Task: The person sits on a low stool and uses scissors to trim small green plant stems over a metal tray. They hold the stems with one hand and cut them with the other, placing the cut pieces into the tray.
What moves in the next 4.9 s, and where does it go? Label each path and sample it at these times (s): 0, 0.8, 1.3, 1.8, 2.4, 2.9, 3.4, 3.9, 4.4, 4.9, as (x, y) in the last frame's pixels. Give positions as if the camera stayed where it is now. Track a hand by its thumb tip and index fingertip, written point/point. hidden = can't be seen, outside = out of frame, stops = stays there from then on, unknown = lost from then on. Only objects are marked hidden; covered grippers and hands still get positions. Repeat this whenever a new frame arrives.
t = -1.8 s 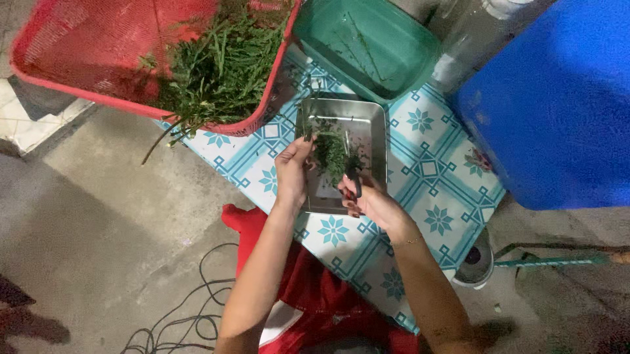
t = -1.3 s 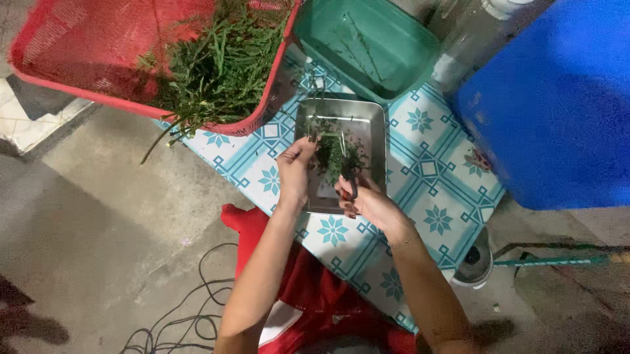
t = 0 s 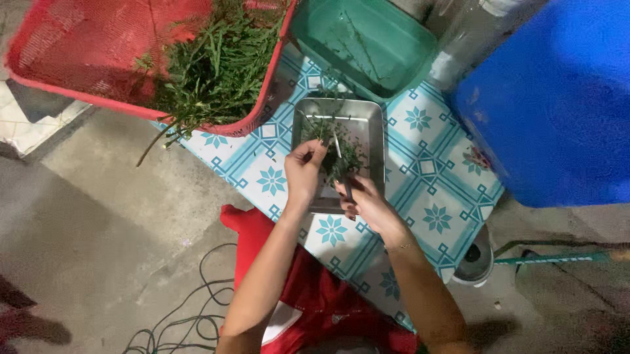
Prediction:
black-handled scissors: (343, 169) (349, 171) (349, 171) (349, 173) (351, 172) (361, 177) (368, 171) (381, 152) (361, 158) (363, 156)
leafy green plant stem: (326, 124) (337, 127) (341, 125) (345, 125) (344, 124) (319, 117) (323, 117) (331, 119) (322, 111) (320, 111)
left hand: (323, 146)/(326, 146) (325, 151)/(324, 136) (324, 150)/(320, 136) (326, 150)/(320, 141) (324, 150)/(323, 139) (308, 142)/(309, 139) (314, 137)/(316, 147) (317, 143)/(320, 140) (308, 138)/(312, 137) (305, 139)/(309, 138)
right hand: (339, 185)/(343, 190) (345, 187)/(351, 193) (346, 187)/(354, 198) (347, 186)/(352, 199) (351, 185)/(356, 200) (358, 193)/(358, 200) (359, 178)/(350, 177) (377, 158)/(364, 159) (360, 167)/(352, 179) (359, 170)/(359, 178)

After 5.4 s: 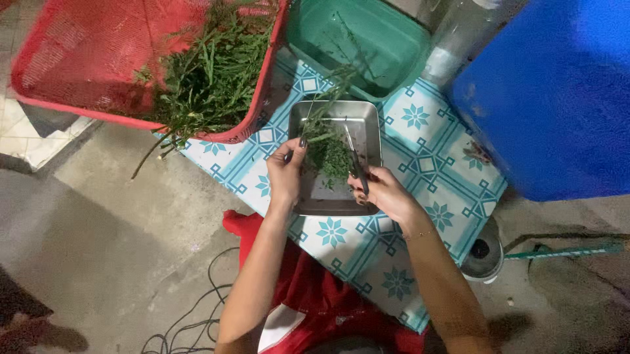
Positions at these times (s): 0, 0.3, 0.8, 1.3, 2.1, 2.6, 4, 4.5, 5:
black-handled scissors: (356, 161) (351, 163) (349, 165) (345, 166) (351, 162) (350, 132) (352, 173) (351, 170) (350, 177)
leafy green plant stem: (316, 116) (317, 117) (319, 117) (320, 116) (324, 121) (339, 130) (323, 117) stops
left hand: (303, 144)/(307, 145) (306, 145)/(309, 143) (308, 145)/(309, 144) (307, 145)/(308, 143) (313, 146)/(316, 147) (324, 152)/(328, 151) (314, 150)/(317, 147) stops
right hand: (355, 177)/(353, 181) (350, 179)/(347, 182) (346, 181)/(344, 182) (344, 184)/(343, 185) (344, 170)/(339, 166) (341, 150)/(342, 149) (343, 190)/(342, 186) (347, 187)/(345, 187) (346, 194)/(347, 197)

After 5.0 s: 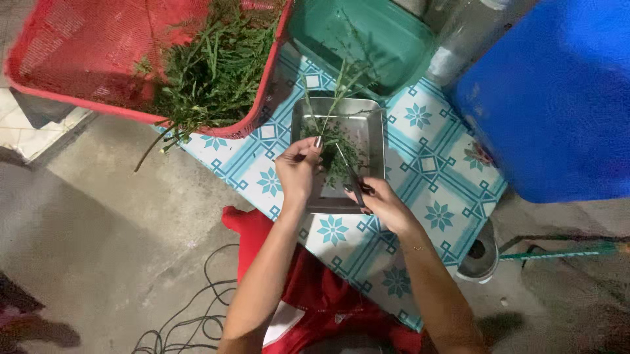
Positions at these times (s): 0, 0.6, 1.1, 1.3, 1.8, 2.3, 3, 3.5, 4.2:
black-handled scissors: (351, 175) (352, 175) (355, 179) (352, 180) (349, 179) (350, 179) (358, 151) (361, 144) (364, 160)
leafy green plant stem: (329, 113) (320, 133) (316, 126) (319, 123) (318, 124) (315, 129) (330, 139) (329, 148) (327, 149)
left hand: (317, 145)/(317, 140) (320, 146)/(322, 146) (321, 148)/(328, 148) (323, 151)/(326, 146) (323, 151)/(327, 145) (322, 153)/(328, 148) (329, 157)/(335, 154) (329, 157)/(334, 157) (329, 161)/(331, 150)
right hand: (348, 191)/(348, 195) (350, 188)/(355, 199) (352, 193)/(355, 204) (347, 196)/(345, 198) (346, 194)/(344, 198) (347, 194)/(347, 199) (350, 167)/(349, 154) (354, 161)/(349, 148) (356, 169)/(352, 162)

